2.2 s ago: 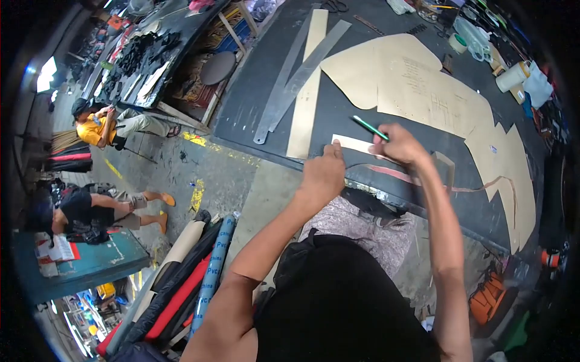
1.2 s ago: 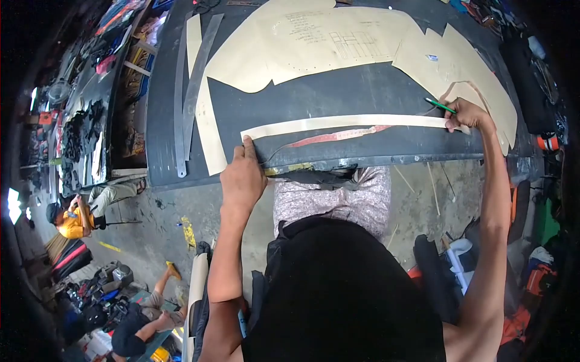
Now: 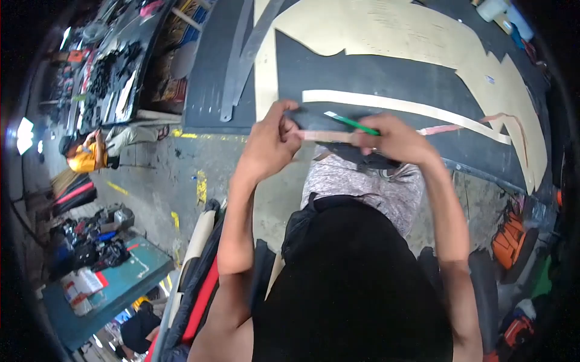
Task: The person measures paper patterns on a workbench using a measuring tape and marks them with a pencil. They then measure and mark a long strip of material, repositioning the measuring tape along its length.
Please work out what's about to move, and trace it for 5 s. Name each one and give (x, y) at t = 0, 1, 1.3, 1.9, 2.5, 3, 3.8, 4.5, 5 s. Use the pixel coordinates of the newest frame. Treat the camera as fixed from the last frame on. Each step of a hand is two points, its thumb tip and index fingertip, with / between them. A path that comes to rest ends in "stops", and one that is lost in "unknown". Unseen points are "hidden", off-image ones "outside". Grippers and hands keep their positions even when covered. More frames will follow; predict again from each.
green pencil: (353, 124) (411, 85) (413, 84) (414, 83) (422, 87) (452, 94) (453, 92) (453, 92) (377, 81)
pink and white measuring tape: (344, 138) (382, 100) (381, 99) (380, 97) (383, 98) (400, 102) (406, 101) (384, 98) (346, 96)
long cream paper strip: (412, 107) (412, 107) (412, 107) (412, 107) (412, 107) (412, 107) (412, 107) (412, 107) (437, 127)
left hand: (291, 136)/(292, 107) (299, 95)/(295, 92) (298, 97)/(295, 93) (299, 96)/(293, 93) (294, 96)/(291, 94) (300, 96)/(294, 94) (410, 108)/(406, 92) (447, 110)/(438, 103) (371, 99)/(359, 87)
right hand: (356, 137)/(361, 143) (407, 102)/(419, 109) (407, 101)/(418, 108) (407, 101)/(418, 107) (418, 106)/(429, 111) (446, 113)/(452, 115) (446, 112)/(454, 114) (449, 110)/(453, 112) (382, 101)/(387, 99)

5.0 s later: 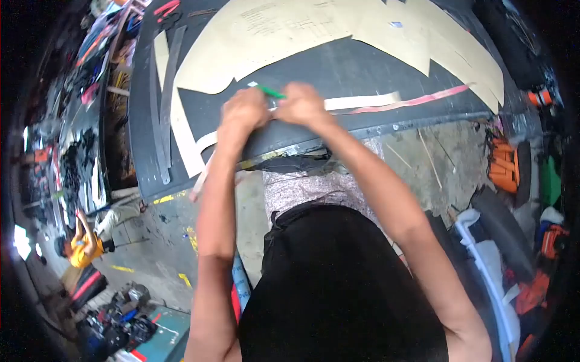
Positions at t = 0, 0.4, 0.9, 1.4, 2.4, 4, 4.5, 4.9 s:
green pencil: (269, 91) (284, 92) (369, 78) (386, 79) (404, 80) stops
pink and white measuring tape: (274, 111) (282, 114) (318, 107) (325, 106) (329, 106) stops
long cream paper strip: (331, 104) (271, 116) (274, 116) stops
left hand: (271, 110)/(259, 104) (248, 121)/(240, 119) stops
right hand: (281, 107)/(288, 101) (296, 113)/(303, 104) (374, 98)/(381, 94) (391, 98)/(392, 98) (400, 99)/(409, 100) stops

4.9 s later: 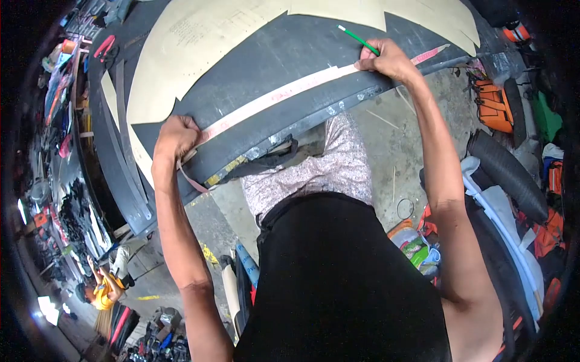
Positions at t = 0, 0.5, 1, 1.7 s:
green pencil: (360, 41) (428, 34) (434, 7) (425, 5)
right hand: (358, 66)/(367, 63) (415, 16)/(397, 26) outside outside

